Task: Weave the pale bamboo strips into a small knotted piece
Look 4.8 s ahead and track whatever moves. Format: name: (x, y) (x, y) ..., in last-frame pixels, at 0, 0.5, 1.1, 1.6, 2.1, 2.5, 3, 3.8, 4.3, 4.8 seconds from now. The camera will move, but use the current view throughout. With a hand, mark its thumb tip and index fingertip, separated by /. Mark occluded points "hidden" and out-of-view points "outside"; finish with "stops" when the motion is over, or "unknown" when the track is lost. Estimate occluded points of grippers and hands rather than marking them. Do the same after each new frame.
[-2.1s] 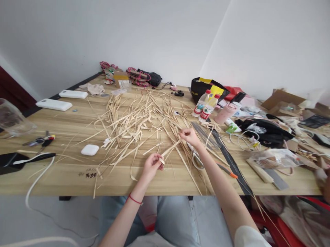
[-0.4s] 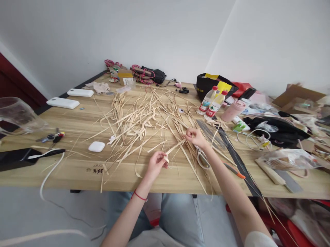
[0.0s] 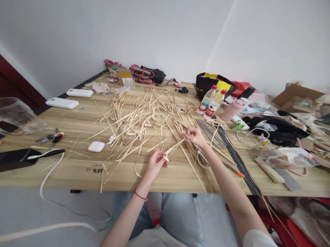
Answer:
left hand: (168, 157)/(165, 156) (168, 157)/(165, 156) (166, 157)/(163, 154) (166, 157)/(163, 155) (167, 158)/(164, 155) (167, 157)/(164, 155) (165, 158)/(166, 155) (168, 157)/(166, 154) (168, 150)/(168, 148) (167, 146)/(168, 145)
right hand: (184, 135)/(192, 137) (166, 158)/(172, 158) (167, 167)/(160, 163) (166, 171)/(161, 168) (165, 170)/(161, 167) (166, 169)/(160, 167) (168, 169)/(161, 165) (169, 172)/(163, 170) (171, 167)/(166, 165) (176, 180)/(171, 179)

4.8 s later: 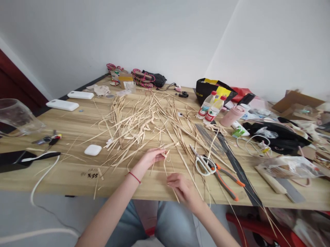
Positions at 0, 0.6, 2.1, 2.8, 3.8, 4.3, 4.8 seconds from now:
right hand: (172, 188)/(168, 188) (185, 181)/(171, 174) (170, 154)/(166, 149) (164, 168)/(158, 165) (173, 178)/(167, 175) (189, 177)/(172, 171) (179, 171)/(176, 171)

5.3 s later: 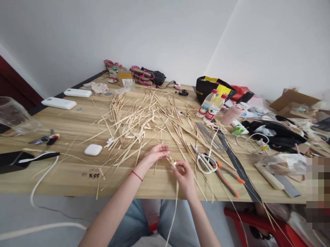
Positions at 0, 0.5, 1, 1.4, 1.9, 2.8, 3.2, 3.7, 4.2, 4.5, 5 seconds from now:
right hand: (173, 168)/(176, 166) (169, 163)/(171, 156) (168, 167)/(171, 161) (171, 167)/(174, 163) (171, 171)/(174, 169) (173, 162)/(177, 160) (171, 160)/(174, 159) (172, 160)/(174, 160) (173, 157)/(175, 158) (174, 158)/(175, 156) (171, 160)/(173, 156)

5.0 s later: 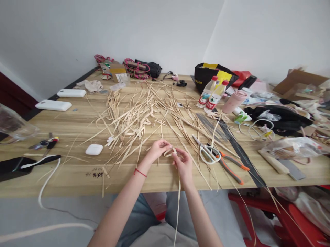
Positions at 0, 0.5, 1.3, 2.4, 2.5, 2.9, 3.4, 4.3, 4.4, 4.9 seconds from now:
right hand: (173, 153)/(175, 149) (174, 158)/(177, 146) (175, 160)/(176, 149) (175, 160)/(175, 149) (176, 156)/(176, 150) (175, 152)/(177, 152) (174, 158)/(175, 148) (174, 153)/(173, 149) stops

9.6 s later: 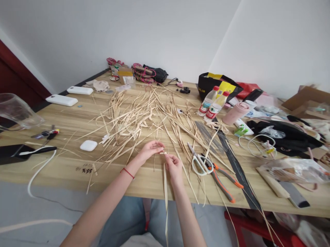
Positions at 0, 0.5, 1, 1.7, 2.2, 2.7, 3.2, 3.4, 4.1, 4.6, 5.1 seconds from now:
left hand: (164, 150)/(163, 146) (164, 151)/(164, 147) (164, 152)/(166, 149) (164, 153)/(166, 148) (163, 149)/(165, 146) (164, 154)/(166, 147) (165, 155)/(167, 149) (165, 157)/(167, 149) (166, 156)/(164, 150) (169, 160)/(166, 152) (169, 160)/(166, 153)
right hand: (166, 155)/(166, 157) (166, 155)/(164, 159) (165, 154)/(164, 160) (165, 156)/(162, 159) (166, 158)/(165, 162) (168, 160)/(168, 164) (170, 157)/(172, 157) (169, 157)/(171, 155) (170, 156)/(170, 155) (171, 157)/(170, 156) (172, 158)/(171, 157)

